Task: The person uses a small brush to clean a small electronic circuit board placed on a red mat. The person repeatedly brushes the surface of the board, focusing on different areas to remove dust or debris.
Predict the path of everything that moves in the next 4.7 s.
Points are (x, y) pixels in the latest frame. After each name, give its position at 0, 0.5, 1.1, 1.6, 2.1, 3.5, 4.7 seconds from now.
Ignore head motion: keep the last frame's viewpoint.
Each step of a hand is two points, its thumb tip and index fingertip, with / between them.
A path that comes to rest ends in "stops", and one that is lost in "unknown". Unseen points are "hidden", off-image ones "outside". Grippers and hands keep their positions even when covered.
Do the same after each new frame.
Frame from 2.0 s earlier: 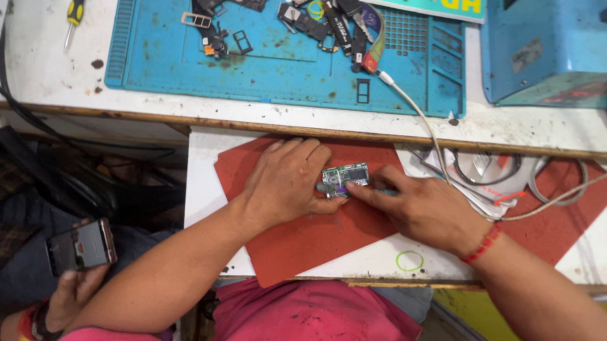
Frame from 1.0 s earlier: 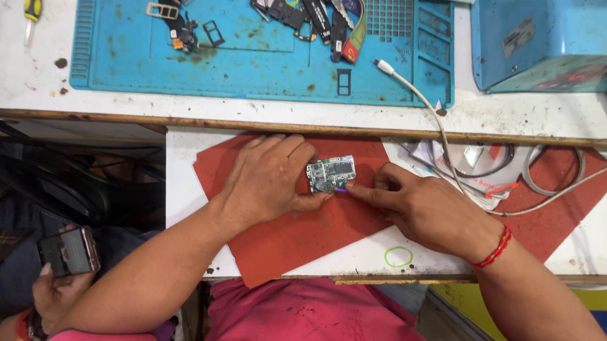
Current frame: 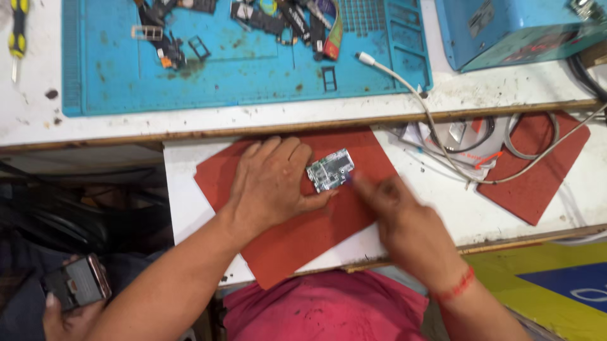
purple toothbrush: (349, 180) (355, 170) (336, 190) (340, 182) (350, 170) (337, 185) (336, 191)
right hand: (388, 213)/(358, 176) (392, 206)/(366, 169) (360, 241)/(346, 190) (367, 216)/(346, 183) (381, 200)/(358, 170) (383, 207)/(344, 182) (376, 223)/(346, 188)

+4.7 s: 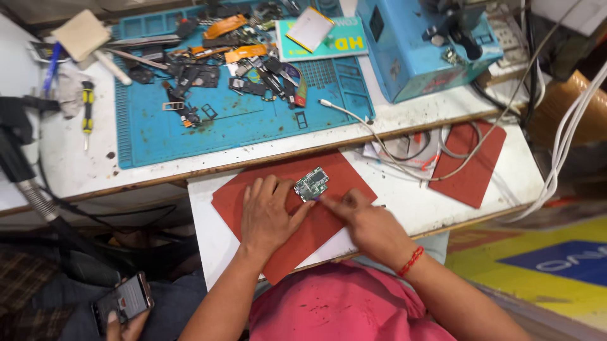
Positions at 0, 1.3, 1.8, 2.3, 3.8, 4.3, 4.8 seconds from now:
purple toothbrush: (317, 199) (319, 193) (316, 205) (313, 199) (327, 180) (318, 190) (307, 196)
right hand: (351, 221)/(325, 196) (347, 212)/(319, 190) (341, 226)/(319, 203) (346, 218)/(317, 198) (351, 203)/(333, 179) (348, 210)/(321, 189) (341, 223)/(315, 198)

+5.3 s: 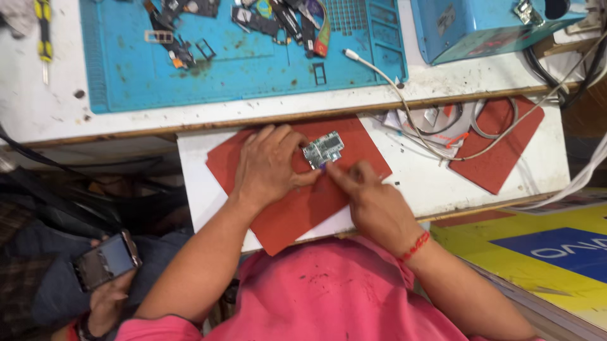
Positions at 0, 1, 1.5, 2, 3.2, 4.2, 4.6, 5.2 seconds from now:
purple toothbrush: (323, 165) (329, 157) (326, 178) (333, 158) (330, 155) (335, 154) (332, 172) (334, 143)
small green circuit board: (323, 150) (309, 172) (309, 172) (309, 172) (315, 155) (323, 167) (325, 161) (319, 155)
left hand: (317, 173)/(301, 145) outside/(445, 328) unknown
right hand: (360, 195)/(331, 164) (357, 185)/(337, 159) (355, 196)/(334, 176) (353, 179)/(337, 155) (353, 180)/(333, 155) (358, 184)/(333, 159) (363, 192)/(339, 163) (355, 174)/(338, 150)

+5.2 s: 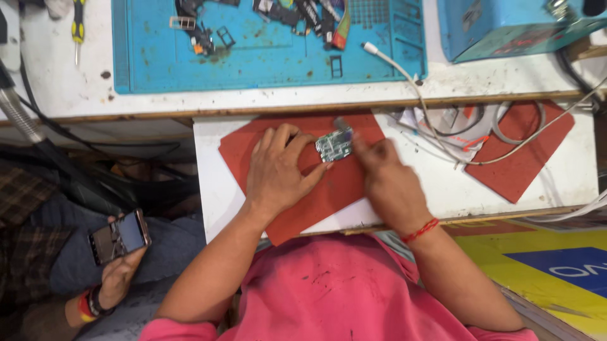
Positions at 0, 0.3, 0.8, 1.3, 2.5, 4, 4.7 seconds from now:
purple toothbrush: (351, 135) (337, 156) (340, 161) (336, 157) (347, 161) (357, 141) (349, 142)
right hand: (370, 170)/(354, 143) (373, 175)/(349, 147) (375, 181)/(350, 155) (367, 177)/(344, 152) (378, 189)/(356, 155) (380, 181)/(354, 150) (375, 182)/(348, 149)

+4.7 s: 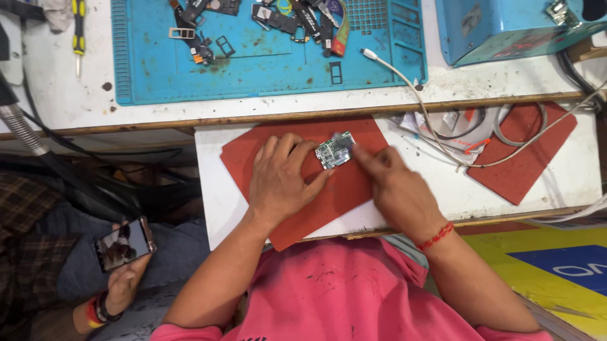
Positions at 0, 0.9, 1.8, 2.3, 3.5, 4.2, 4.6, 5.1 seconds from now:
purple toothbrush: (351, 146) (335, 171) (340, 157) (341, 162) (358, 139) (360, 145) (338, 163) (348, 163)
right hand: (377, 185)/(349, 153) (369, 193)/(345, 165) (366, 179)/(346, 152) (369, 181)/(349, 153) (376, 172)/(357, 147) (378, 181)/(358, 149) (376, 180)/(348, 151) (381, 185)/(358, 155)

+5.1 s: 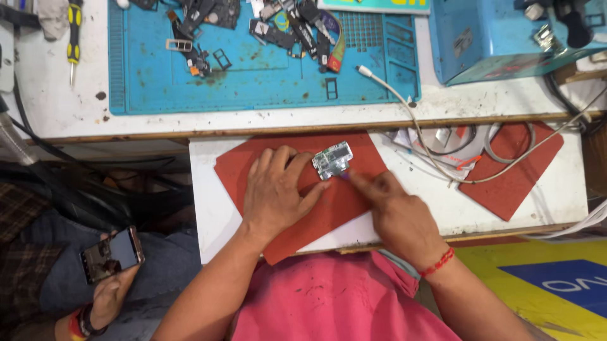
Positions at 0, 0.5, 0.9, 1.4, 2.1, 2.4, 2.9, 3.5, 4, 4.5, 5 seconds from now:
purple toothbrush: (343, 175) (344, 170) (342, 174) (343, 171) (345, 176) (351, 157) (337, 173) (353, 154) (307, 178) (327, 208) (298, 183)
left hand: (325, 183)/(310, 154) (329, 184)/(310, 157) (328, 186)/(310, 156) (326, 186)/(311, 158) (327, 187)/(310, 155) (328, 186)/(309, 153) (327, 183)/(309, 142) (330, 182)/(314, 154) (311, 181)/(321, 182) (321, 223)/(334, 198) (276, 224)/(289, 184)
right hand: (376, 198)/(353, 168) (372, 196)/(346, 166) (368, 200)/(345, 169) (366, 195)/(343, 167) (377, 199)/(349, 170) (374, 192)/(351, 165) (363, 200)/(340, 166) (372, 187)/(357, 157) (329, 207)/(328, 178) (354, 194)/(341, 183) (334, 175)/(344, 144)

